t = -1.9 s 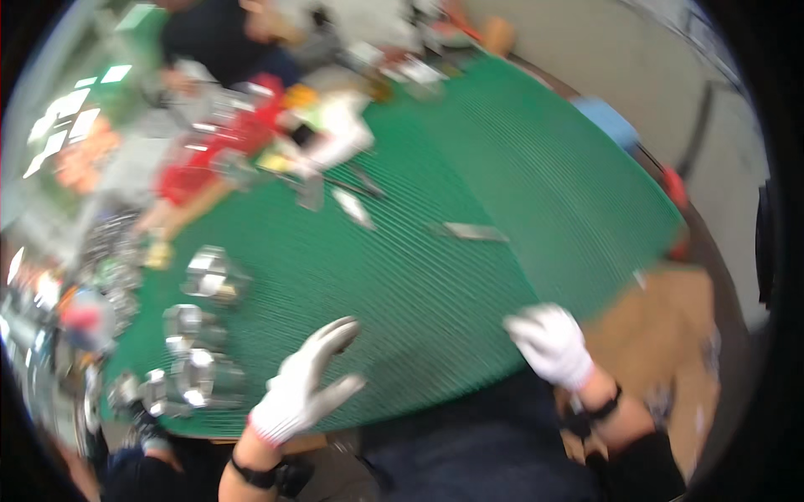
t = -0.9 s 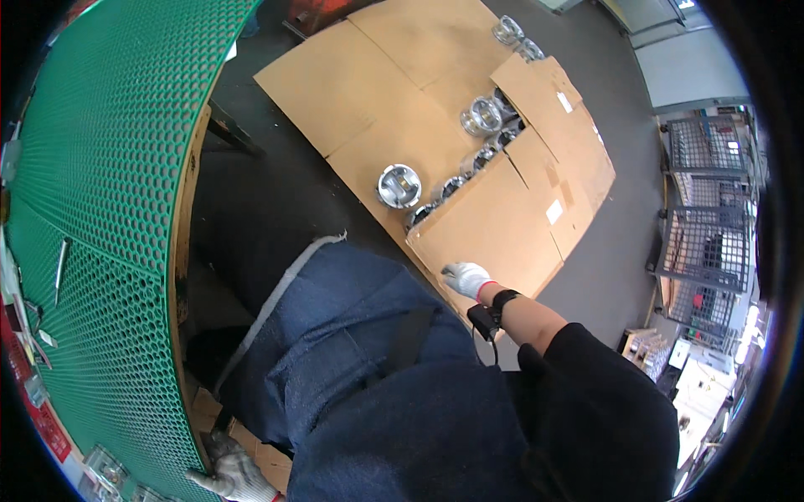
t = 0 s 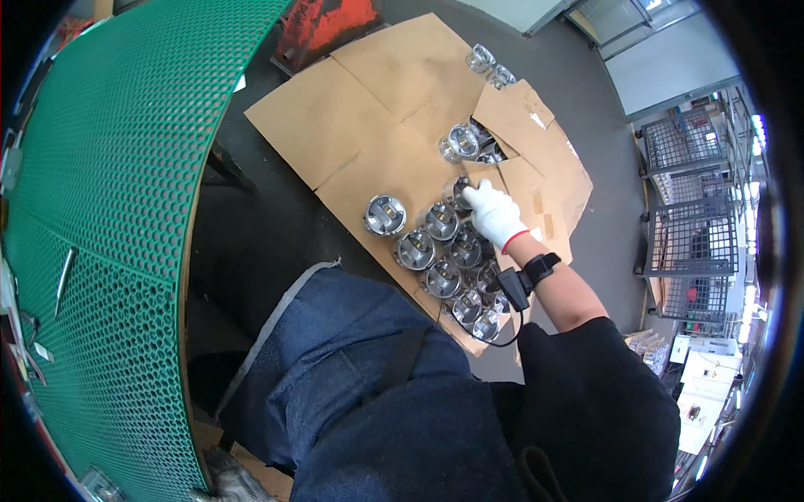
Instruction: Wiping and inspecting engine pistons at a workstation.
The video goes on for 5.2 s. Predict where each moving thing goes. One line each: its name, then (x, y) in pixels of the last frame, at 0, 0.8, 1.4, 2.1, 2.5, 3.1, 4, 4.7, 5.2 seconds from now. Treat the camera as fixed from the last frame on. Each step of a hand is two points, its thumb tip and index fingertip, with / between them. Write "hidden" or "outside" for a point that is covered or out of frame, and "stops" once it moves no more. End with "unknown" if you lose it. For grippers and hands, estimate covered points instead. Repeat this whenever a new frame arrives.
brown cardboard sheet: (530, 220) (434, 221) (383, 184) (408, 163) (382, 88) hidden (400, 468) hidden hidden
left hand: (202, 455)/(184, 457) outside/(202, 471) (348, 496)/(344, 495) (270, 465)/(242, 421) (317, 360)/(213, 261) unknown
right hand: (474, 208)/(466, 201) (413, 217)/(398, 204) (360, 203)/(361, 186) (364, 90)/(380, 74) unknown

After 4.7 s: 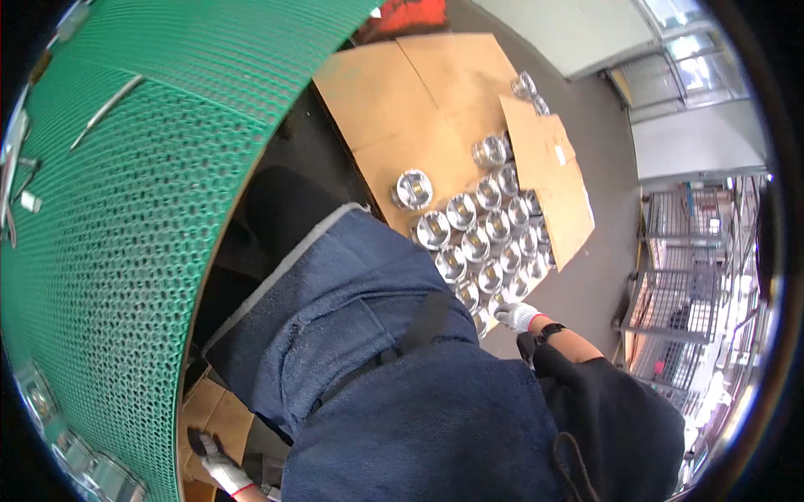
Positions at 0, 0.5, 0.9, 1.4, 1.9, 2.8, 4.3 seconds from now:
silver engine piston: (431, 230) (431, 230) (426, 238) (430, 238) (445, 214) (455, 225) (76, 301)
silver engine piston: (412, 190) (412, 190) (412, 190) (412, 190) (411, 191) (414, 194) (45, 339)
silver engine piston: (460, 211) (460, 211) (455, 215) (453, 209) (442, 175) (430, 185) (35, 247)
thin metal scraper tool: (108, 109) (108, 109) (108, 109) (108, 109) (108, 109) (108, 109) (94, 130)
left hand: (199, 439)/(190, 432) (203, 417)/(195, 393) (117, 266)/(106, 255) (122, 254)/(108, 247) (120, 268)/(104, 256) (228, 221)/(200, 197) (145, 427)/(113, 403)
right hand: (496, 318)/(495, 312) (438, 242)/(439, 230) (432, 230)/(428, 224) (434, 226)/(429, 218) (435, 202)/(422, 197) (456, 214)/(437, 193) (122, 109)/(106, 110)

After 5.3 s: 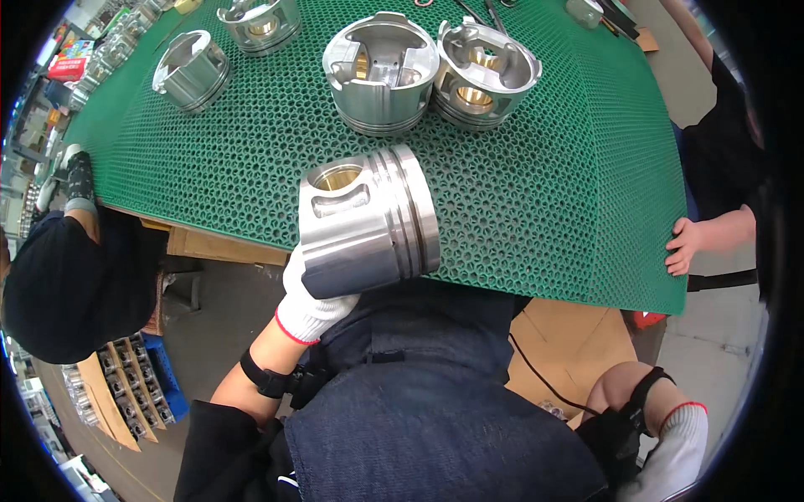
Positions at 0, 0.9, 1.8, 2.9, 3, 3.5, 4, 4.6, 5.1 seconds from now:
silver engine piston: (368, 220) (352, 185) (494, 253) (367, 188) (393, 178) (442, 209) (522, 256) (520, 240) (513, 246)
thin metal scraper tool: hidden (570, 248) (537, 254) (543, 297) (523, 290) (547, 288) (539, 269) (549, 281) (544, 286)
left hand: (359, 259)/(366, 228) (365, 264)/(338, 214) (477, 243)/(516, 200) (391, 227)/(320, 138) (398, 280)/(282, 147) (419, 186)/(442, 133) (519, 221)/(541, 193) (527, 196)/(527, 184) (526, 208)/(526, 197)

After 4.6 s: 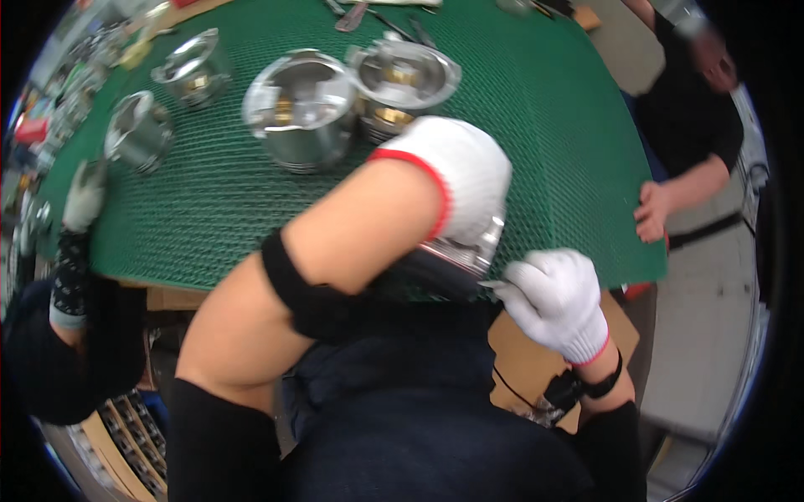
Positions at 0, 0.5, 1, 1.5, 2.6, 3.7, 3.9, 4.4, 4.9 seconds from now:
silver engine piston: (455, 251) (456, 252) (423, 234) (451, 282) (121, 159) stops
silver engine piston: (301, 109) (301, 109) (301, 109) (301, 109) (282, 158) (254, 191) (252, 200) (273, 238) (261, 221)
thin metal scraper tool: (495, 285) (494, 288) (480, 278) (484, 327) hidden hidden hidden hidden hidden
left hand: (457, 204)/(457, 191) (459, 216)/(459, 204) (440, 177)/(459, 169) (451, 244)/(467, 220) (307, 222)/(271, 150) (248, 217)/(255, 202) (191, 199)/(232, 174) (174, 252)/(239, 210) (255, 221)/(214, 179)
right hand: (497, 290)/(524, 289) (498, 296)/(522, 301) (486, 286)/(508, 284) (487, 336)/(500, 322) (531, 252)/(533, 250) (535, 245)/(537, 241) stops

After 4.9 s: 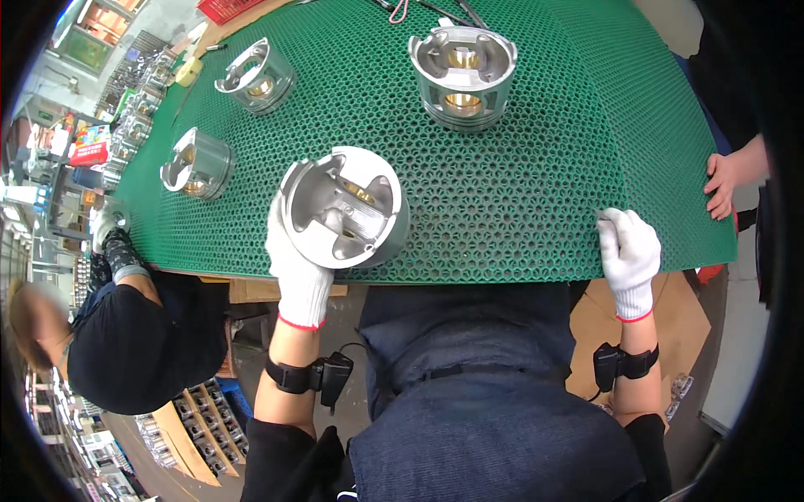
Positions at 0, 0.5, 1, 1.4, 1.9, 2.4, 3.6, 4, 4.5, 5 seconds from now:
silver engine piston: (344, 208) (483, 235) (470, 208) (367, 196) (415, 197) (505, 232) (342, 171) (248, 133) stops
silver engine piston: (462, 75) (462, 75) (462, 75) (462, 75) (462, 75) (462, 75) (462, 75) (462, 75) (405, 134) (383, 233)
thin metal scraper tool: hidden (507, 216) (494, 268) (505, 251) (517, 229) (530, 207) hidden (576, 211) (577, 219) hidden
left hand: (339, 207)/(296, 172) (466, 224)/(488, 171) (470, 159)/(481, 131) (385, 220)/(311, 166) (388, 199)/(375, 145) (498, 218)/(522, 171) (358, 236)/(354, 193) (331, 134)/(349, 78) (382, 176)/(381, 143) (366, 266)/(342, 245)
right hand: (603, 221)/(607, 215) (511, 227)/(509, 242) (509, 269)/(536, 263) (556, 301)/(552, 306) (564, 301)/(546, 321) (531, 224)/(515, 244) (577, 219)/(584, 217) (573, 217)/(583, 218) (576, 225)/(582, 220) (585, 218)/(587, 213)

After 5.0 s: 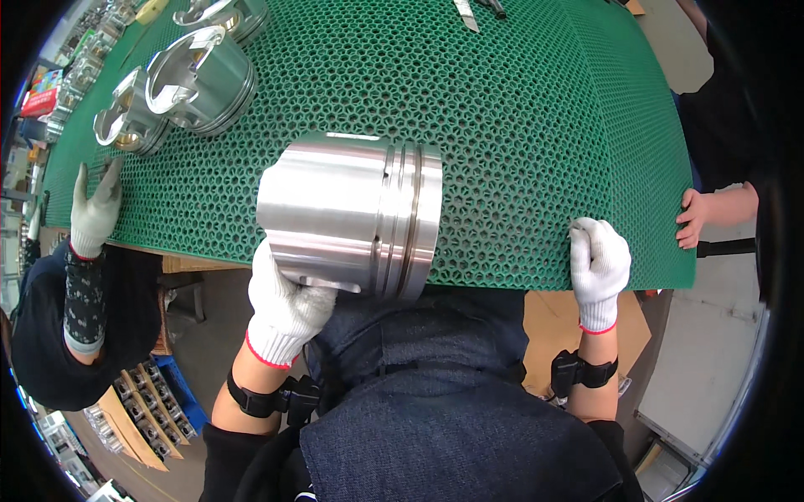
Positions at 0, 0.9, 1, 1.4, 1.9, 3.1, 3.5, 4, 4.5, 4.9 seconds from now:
silver engine piston: (352, 216) (408, 214) (411, 188) (300, 186) (513, 249) (401, 173) (418, 199) (526, 251) (505, 213) (492, 216)
thin metal scraper tool: hidden hidden hidden (547, 235) (557, 258) hidden hidden (557, 235) (535, 260) (519, 277)
left hand: (325, 252)/(300, 226) (257, 211)/(354, 157) (327, 200)/(377, 152) (252, 164)/(206, 117) (501, 231)/(551, 179) (405, 292)/(284, 146) (351, 201)/(335, 131) (510, 233)/(563, 192) (526, 159)/(541, 135) (512, 155)/(521, 131)
right hand: (573, 230)/(577, 226) (578, 229)/(582, 226) (571, 221)/(578, 218) (544, 234)/(555, 246) (558, 273)/(543, 274) (531, 333)/(518, 336) (557, 335)/(537, 346) (561, 249)/(534, 264) (549, 275)/(548, 273) (536, 284)/(542, 279)

